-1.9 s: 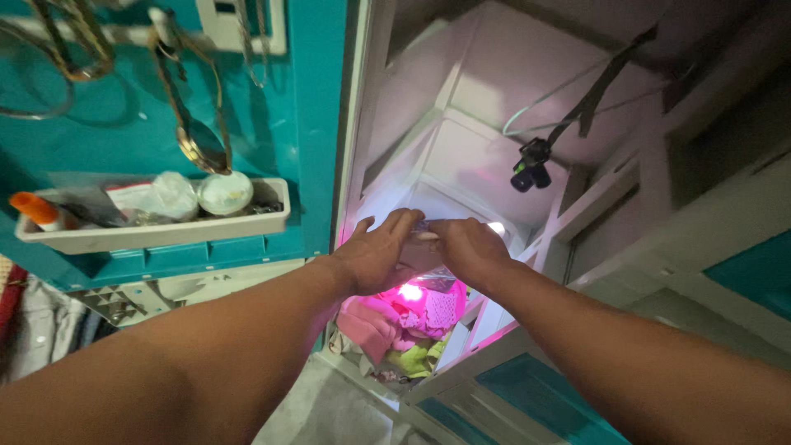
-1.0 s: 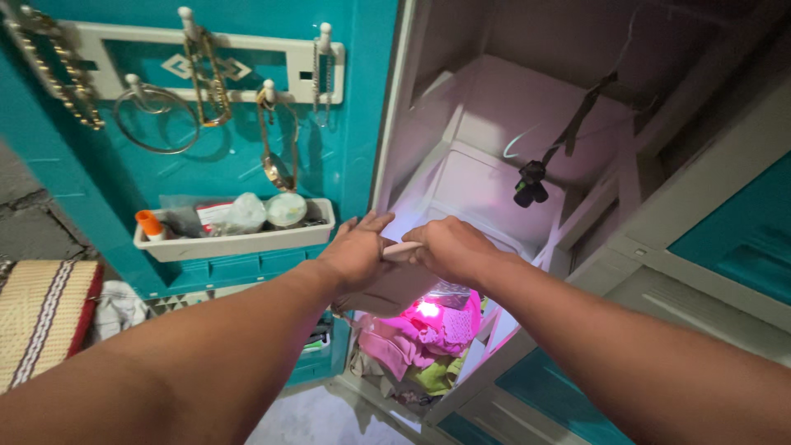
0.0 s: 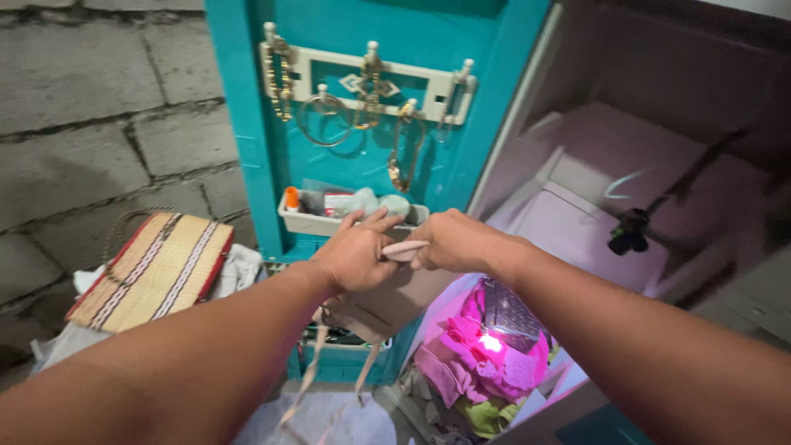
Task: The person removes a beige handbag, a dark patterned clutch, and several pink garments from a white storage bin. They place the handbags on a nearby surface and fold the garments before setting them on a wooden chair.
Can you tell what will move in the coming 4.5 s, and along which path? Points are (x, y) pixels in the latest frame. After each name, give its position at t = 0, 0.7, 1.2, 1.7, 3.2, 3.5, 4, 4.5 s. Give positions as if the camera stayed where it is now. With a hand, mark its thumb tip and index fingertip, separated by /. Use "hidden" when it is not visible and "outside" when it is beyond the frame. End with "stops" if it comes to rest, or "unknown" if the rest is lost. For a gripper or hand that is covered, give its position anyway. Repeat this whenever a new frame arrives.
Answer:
pale pink-beige handbag: (395, 294) (311, 272) (246, 252) (184, 230) (146, 242) (149, 266) (152, 285) (129, 281)
left hand: (394, 271)/(406, 257) (291, 268)/(301, 233) (222, 258)/(246, 225) (149, 218)/(189, 185) (115, 262)/(157, 232) (111, 321)/(173, 287) (152, 346)/(164, 291) (160, 317)/(146, 260)
right hand: (416, 267)/(406, 254) (330, 239)/(327, 231) (264, 224)/(260, 214) (209, 202)/(193, 184) (191, 253)/(177, 239) (202, 302)/(188, 286) (213, 301)/(199, 275) (188, 297)/(172, 256)

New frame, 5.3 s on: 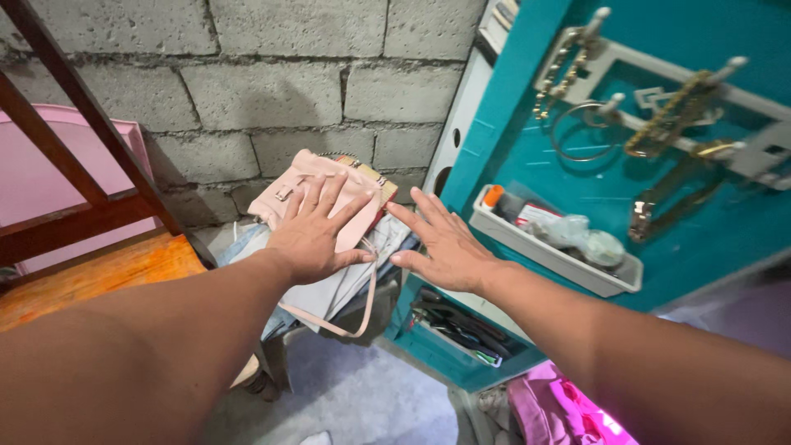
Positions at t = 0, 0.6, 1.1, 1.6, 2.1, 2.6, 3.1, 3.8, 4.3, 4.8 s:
left hand: (370, 262)/(370, 195) (425, 278)/(436, 206) (459, 294)/(477, 223) (496, 306)/(524, 235) (529, 329)/(566, 260) (587, 362)/(637, 292) (635, 388)/(698, 321) (673, 425)/(743, 370) (660, 439)/(729, 393) outside/(691, 411)
right hand: (396, 261)/(391, 207) (452, 288)/(449, 225) (486, 300)/(490, 237) (514, 312)/(524, 249) (556, 333)/(574, 270) (614, 364)/(641, 305) (660, 378)/(691, 330) (696, 418)/(727, 381) (693, 427)/(724, 403) (655, 442)/(675, 421)

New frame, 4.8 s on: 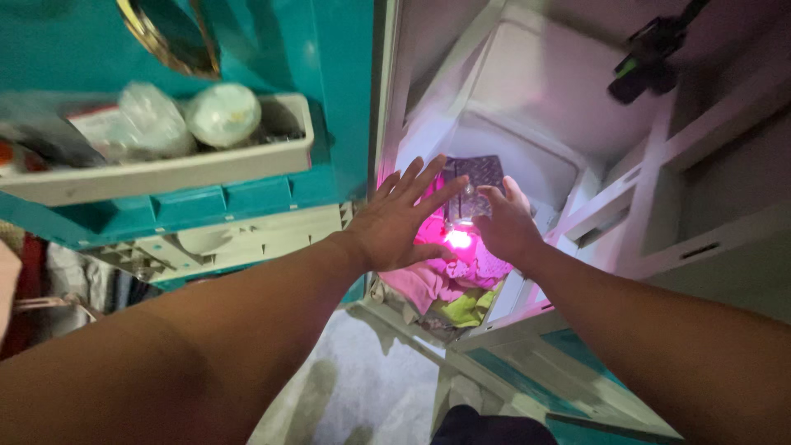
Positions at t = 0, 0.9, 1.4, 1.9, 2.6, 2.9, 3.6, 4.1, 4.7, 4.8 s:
dark patterned clutch: (475, 185) (475, 185) (448, 226) (443, 230) (462, 239) (477, 246) hidden hidden hidden hidden
left hand: (447, 259)/(464, 179) (450, 257)/(455, 197) (447, 262)/(451, 209) (444, 270)/(447, 220) (451, 274)/(454, 211) (451, 274)/(458, 205) (427, 281)/(455, 177) (397, 279)/(435, 155) (367, 250)/(368, 203) (366, 250)/(371, 219)
right hand: (477, 220)/(481, 188) (471, 226)/(470, 208) (468, 218)/(459, 203) (462, 221)/(461, 209) (463, 234)/(456, 222) (464, 234)/(458, 222) (472, 232)/(459, 212) (465, 195)/(439, 186) (478, 115)/(422, 110) (478, 137)/(418, 128)

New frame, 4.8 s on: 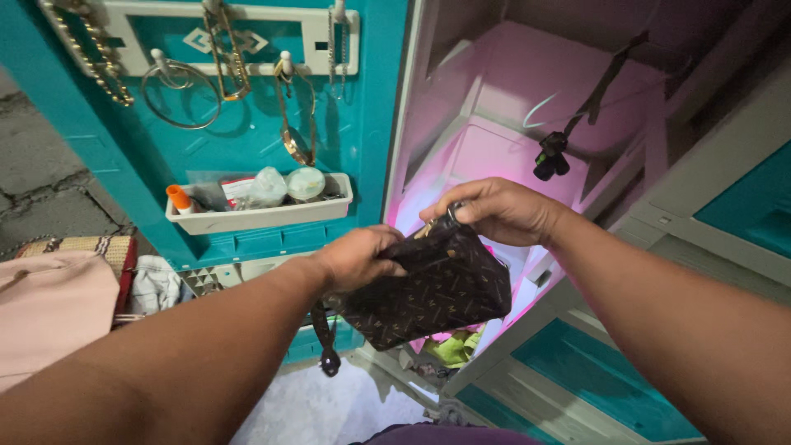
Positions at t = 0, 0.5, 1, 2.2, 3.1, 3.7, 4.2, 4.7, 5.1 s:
dark patterned clutch: (429, 284) (399, 291) (377, 307) (342, 311) (283, 311) (229, 304) (177, 316) (103, 315) (43, 312)
left hand: (402, 274)/(404, 259) (388, 275)/(380, 261) (364, 301)/(360, 279) (314, 310)/(311, 279) (223, 345)/(224, 299) (168, 335)/(178, 293) (105, 343)/(122, 310) (24, 348)/(48, 311) outside/(9, 304)
right hand: (459, 215)/(432, 211) (418, 251)/(399, 228) (420, 263)/(399, 256) (365, 276)/(352, 264) (303, 275)/(291, 265) (258, 274)/(236, 266) (264, 285)/(227, 265) (219, 302)/(131, 290) (184, 292)/(87, 299)

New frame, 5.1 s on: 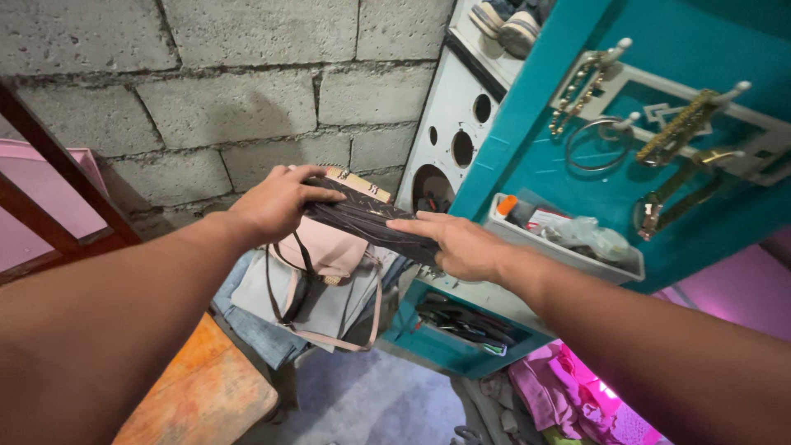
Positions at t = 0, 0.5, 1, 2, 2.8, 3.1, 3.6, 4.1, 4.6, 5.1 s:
dark patterned clutch: (368, 219) (355, 180) (369, 152) (329, 208) (320, 224) (322, 225) (306, 215) stops
left hand: (300, 207)/(342, 198) (286, 179)/(323, 163) (306, 148)/(333, 133) (253, 200)/(293, 175) (290, 264)/(310, 233) (286, 261)/(311, 233) (284, 260)/(309, 222) (310, 249)/(311, 199) (347, 248)/(344, 191) (386, 245)/(381, 186)
right hand: (447, 256)/(391, 224) (423, 224)/(372, 194) (429, 197)/(381, 166) (380, 239)/(349, 208) (378, 287)/(347, 258) (376, 286)/(348, 258) (376, 279)/(348, 240) (366, 267)/(350, 218) (390, 264)/(380, 213) (423, 262)/(415, 209)

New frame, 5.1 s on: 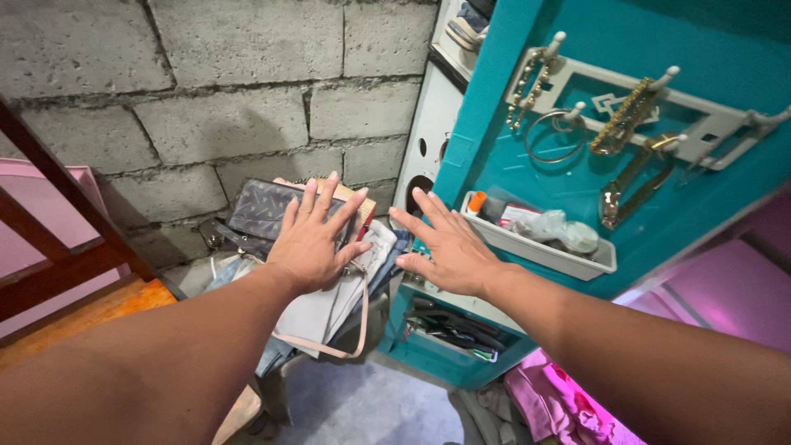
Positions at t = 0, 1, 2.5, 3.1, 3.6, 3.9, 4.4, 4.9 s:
left hand: (367, 248)/(362, 192) (430, 275)/(434, 214) (555, 349)/(586, 295) (620, 373)/(654, 321) (645, 385)/(684, 339) (652, 393)/(687, 349) (634, 403)/(669, 364) (609, 419)/(638, 383)
right hand: (401, 264)/(394, 214) (468, 293)/(462, 239) (577, 364)/(588, 313) (647, 379)/(664, 337) (682, 376)/(700, 340) (673, 378)/(689, 348) (646, 393)/(665, 366) (613, 413)/(627, 389)

